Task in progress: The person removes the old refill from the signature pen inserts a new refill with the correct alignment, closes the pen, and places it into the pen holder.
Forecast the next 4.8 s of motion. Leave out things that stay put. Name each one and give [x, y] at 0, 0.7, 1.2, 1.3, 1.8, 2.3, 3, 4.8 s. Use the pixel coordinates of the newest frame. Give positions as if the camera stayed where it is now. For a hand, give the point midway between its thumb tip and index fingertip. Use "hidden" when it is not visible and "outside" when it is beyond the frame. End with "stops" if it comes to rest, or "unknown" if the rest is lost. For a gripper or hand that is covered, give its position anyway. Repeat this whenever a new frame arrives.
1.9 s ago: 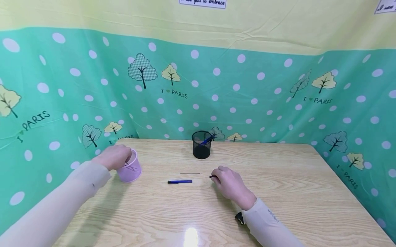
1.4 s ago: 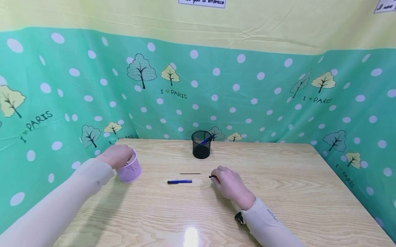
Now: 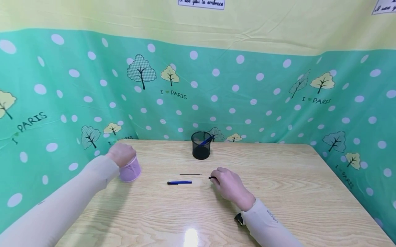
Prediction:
thin pen refill: hidden hidden hidden hidden [129, 160] [127, 158] [124, 156] [123, 146]
left hand: [121, 163] [123, 162] [121, 160] [121, 160] [121, 158] [117, 158] [113, 158] [108, 149]

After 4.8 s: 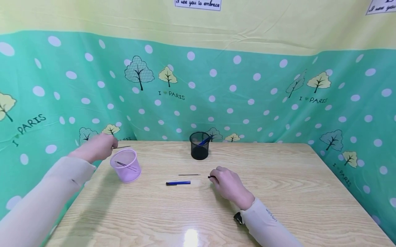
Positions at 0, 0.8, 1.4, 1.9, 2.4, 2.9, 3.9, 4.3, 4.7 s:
thin pen refill: [121, 148] [134, 148] [142, 152] [152, 153] [162, 156] [170, 161] [185, 161] stops
left hand: [106, 151] [124, 151] [131, 155] [141, 157] [154, 160] [162, 165] [176, 167] [178, 169] [181, 169]

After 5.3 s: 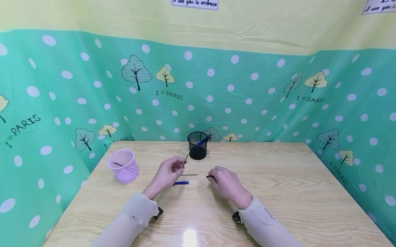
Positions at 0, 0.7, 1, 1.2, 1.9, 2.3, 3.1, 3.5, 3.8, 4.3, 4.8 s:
thin pen refill: [184, 163] [188, 163] [190, 165] [191, 165] [194, 166] [194, 168] [195, 169] [195, 170] [196, 171] [197, 171] [198, 173]
left hand: [182, 168] [186, 168] [189, 169] [190, 169] [192, 169] [192, 169] [192, 168] [192, 169] [193, 170] stops

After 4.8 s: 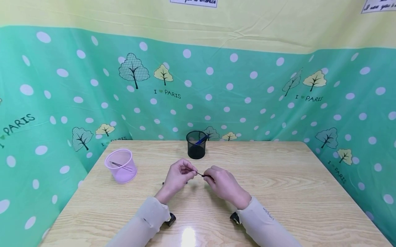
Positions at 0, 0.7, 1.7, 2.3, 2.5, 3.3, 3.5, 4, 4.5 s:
left hand: [192, 172] [193, 174] [196, 177] [197, 178] [196, 177] [185, 169] [184, 168] [182, 170] [182, 175]

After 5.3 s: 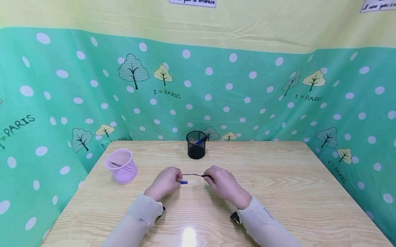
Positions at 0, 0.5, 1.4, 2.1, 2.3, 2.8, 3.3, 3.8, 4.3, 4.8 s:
blue pen barrel: [181, 183] [181, 183] [182, 185] [184, 181] [184, 179] [183, 174] [184, 174] [184, 175] [185, 176] [187, 177]
left hand: [177, 184] [174, 185] [176, 187] [178, 184] [179, 182] [179, 177] [179, 176] [180, 177] [181, 178] [184, 179]

